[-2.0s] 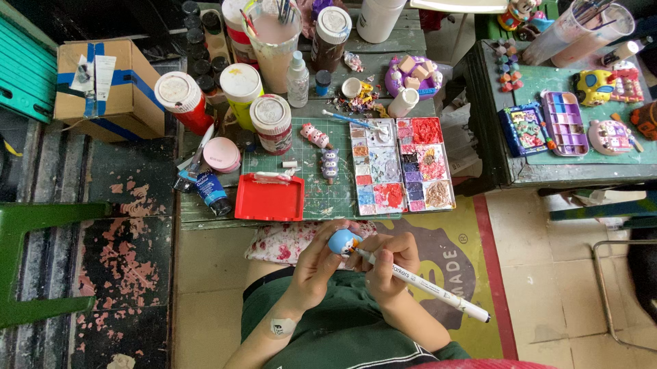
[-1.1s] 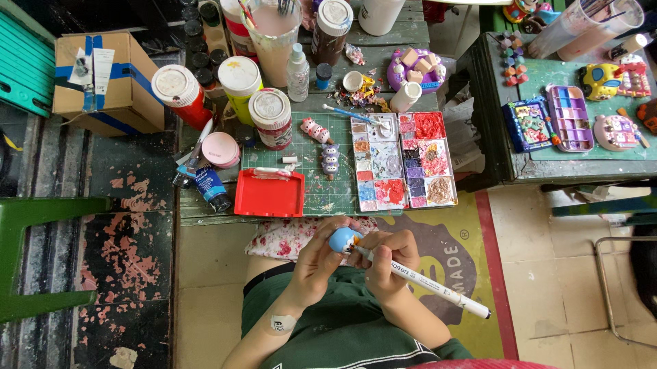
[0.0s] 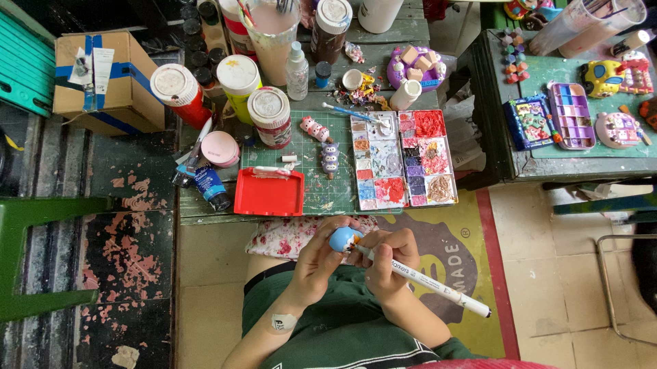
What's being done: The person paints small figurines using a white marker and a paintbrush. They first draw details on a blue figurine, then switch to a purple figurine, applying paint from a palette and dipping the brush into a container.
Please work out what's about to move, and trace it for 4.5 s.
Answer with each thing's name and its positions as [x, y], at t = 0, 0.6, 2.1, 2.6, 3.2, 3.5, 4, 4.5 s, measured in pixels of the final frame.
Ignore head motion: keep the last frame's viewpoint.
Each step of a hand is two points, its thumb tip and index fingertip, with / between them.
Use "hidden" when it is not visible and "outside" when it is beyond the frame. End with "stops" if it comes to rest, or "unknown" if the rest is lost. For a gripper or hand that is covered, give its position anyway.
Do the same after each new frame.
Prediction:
white marker: [423, 280] [423, 279] [428, 282] [427, 281] [427, 283] [426, 282] [432, 269] [433, 277]
left hand: [339, 253]/[348, 223] [339, 254]/[347, 224] [344, 255]/[351, 224] [345, 254]/[350, 222] [346, 255]/[350, 224] [345, 254]/[350, 224] [329, 242]/[349, 219] [331, 245]/[350, 223]
right hand: [383, 245]/[383, 248] [383, 244]/[383, 247] [390, 250]/[388, 252] [388, 250]/[386, 251] [390, 251]/[388, 253] [389, 252]/[388, 251] [413, 241]/[401, 238] [399, 255]/[388, 250]

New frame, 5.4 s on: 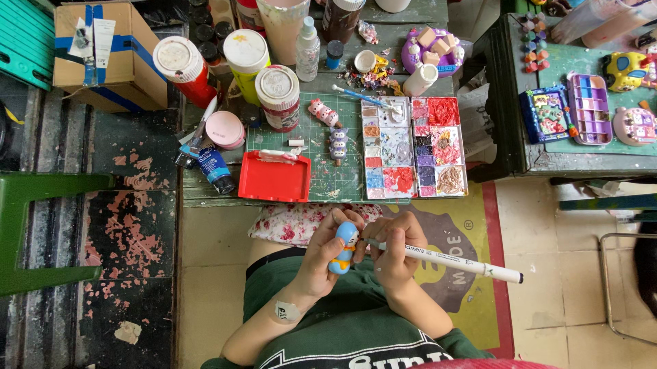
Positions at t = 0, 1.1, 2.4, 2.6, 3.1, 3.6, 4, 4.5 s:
blue figurine with orange scarf: [344, 247] [344, 248] [336, 227] [340, 228] [343, 233] [344, 239] stops
white marker: [445, 260] [443, 262] [440, 254] [434, 260] [430, 282] [430, 287] stops
left hand: [339, 240]/[347, 231] [337, 242]/[348, 230] [320, 220]/[348, 207] [324, 220]/[352, 204] [321, 232]/[351, 218] [324, 240]/[352, 225] stops
right hand: [398, 230]/[387, 238] [402, 233]/[387, 238] [414, 223]/[398, 227] [400, 229]/[390, 233] [389, 244]/[385, 246] [387, 248]/[384, 247] stops

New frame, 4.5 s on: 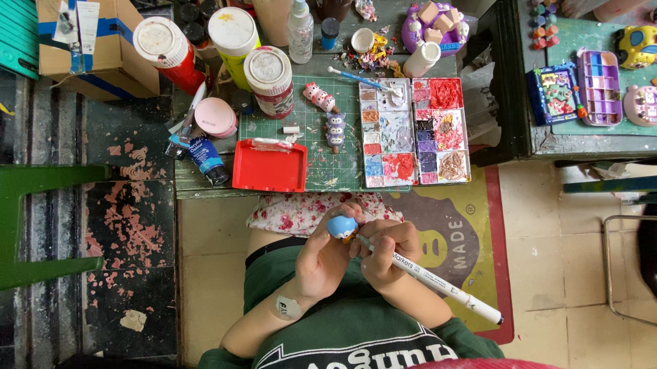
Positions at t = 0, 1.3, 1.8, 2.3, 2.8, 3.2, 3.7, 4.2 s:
blue figurine with orange scarf: [343, 229] [343, 229] [343, 228] [343, 228] [343, 228] [342, 227] [330, 206] [326, 204]
white marker: [429, 278] [430, 278] [431, 278] [430, 277] [430, 277] [432, 276] [451, 244] [448, 229]
left hand: [323, 230]/[350, 216] [323, 231]/[351, 216] [322, 231]/[349, 215] [321, 231]/[349, 216] [322, 230]/[349, 215] [320, 230]/[349, 215] [310, 205]/[331, 184] [315, 206]/[326, 183]
right hand: [385, 240]/[381, 237] [386, 240]/[381, 237] [388, 238]/[383, 237] [385, 237]/[381, 238] [385, 238]/[382, 238] [389, 236]/[384, 237] [427, 210]/[413, 216] [418, 191]/[412, 200]

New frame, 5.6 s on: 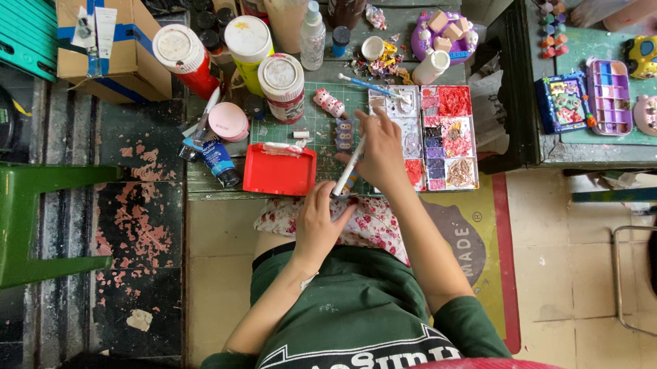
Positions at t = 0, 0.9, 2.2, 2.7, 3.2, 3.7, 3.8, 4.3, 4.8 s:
purple stacked-owl figurine: [344, 134] [347, 154] [336, 213] [344, 234] [344, 238] [343, 239] [343, 240] [342, 239] [329, 206]
white marker: [351, 164] [373, 180] [449, 253] [455, 269] [455, 271] [454, 271] [454, 270] [455, 271] [456, 246]
left hand: [352, 206]/[332, 182] [324, 196]/[311, 171] [321, 224]/[344, 208] [344, 249]/[346, 215] [342, 257]/[345, 221] [342, 257]/[345, 222] [342, 257]/[345, 222] [342, 256]/[345, 222] [323, 219]/[333, 191]
right hand: [340, 156]/[359, 114] [344, 185]/[367, 127] [455, 237]/[432, 210] [424, 245]/[406, 241] [416, 243]/[402, 244] [413, 241]/[401, 244] [413, 241]/[401, 244] [422, 241]/[404, 241] [436, 223]/[417, 226]

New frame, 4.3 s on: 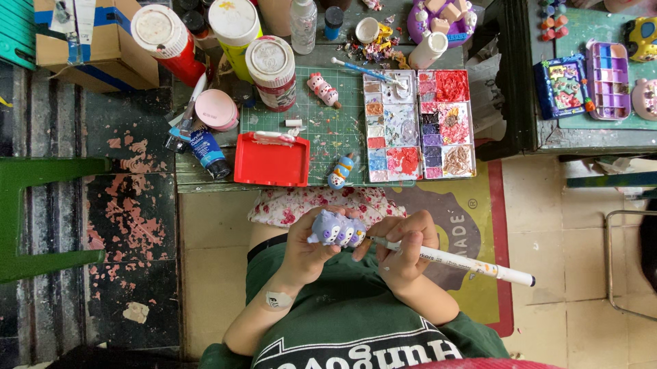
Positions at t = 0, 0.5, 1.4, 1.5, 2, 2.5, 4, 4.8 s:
purple stacked-owl figurine: [338, 230] [323, 196] [297, 165] [296, 163] [299, 164] [299, 167] [304, 179] [316, 182]
white marker: [452, 260] [453, 235] [436, 220] [438, 220] stops
left hand: [337, 247]/[340, 212] [318, 210]/[328, 181] [295, 175]/[301, 158] [291, 175]/[297, 156] [294, 173]/[307, 162] [297, 177]/[305, 163] [309, 196]/[302, 165] [299, 193]/[320, 172]
right hand: [418, 231]/[400, 231] [433, 213]/[413, 216] [398, 188]/[397, 190] stops

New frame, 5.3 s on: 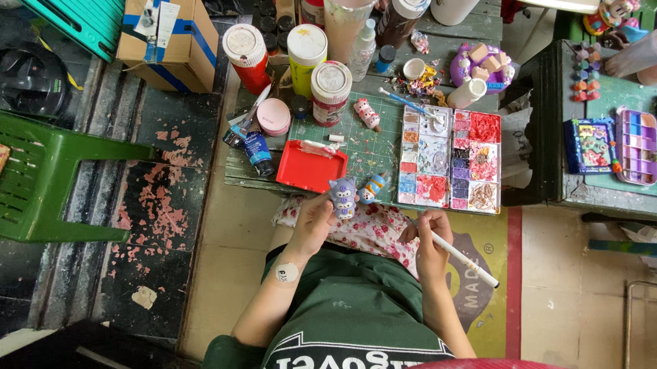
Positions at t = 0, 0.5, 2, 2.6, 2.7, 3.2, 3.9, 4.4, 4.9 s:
purple stacked-owl figurine: [343, 198] [346, 204] [350, 213] [352, 214] [352, 214] [359, 211] stops
white marker: [458, 256] [455, 256] [425, 264] [401, 281] [401, 281] [408, 267] stops
left hand: [327, 203]/[348, 188] [331, 212]/[353, 200] [332, 213]/[355, 213] [335, 212]/[356, 212] [334, 214]/[355, 210] [347, 218]/[356, 207] [351, 218]/[361, 205] [355, 224]/[354, 197] [352, 220]/[355, 197]
right hand: [422, 219]/[422, 221] [423, 219]/[422, 221] [405, 227]/[405, 224] [374, 244]/[390, 238] [374, 243]/[389, 238] [382, 233]/[396, 226] stops

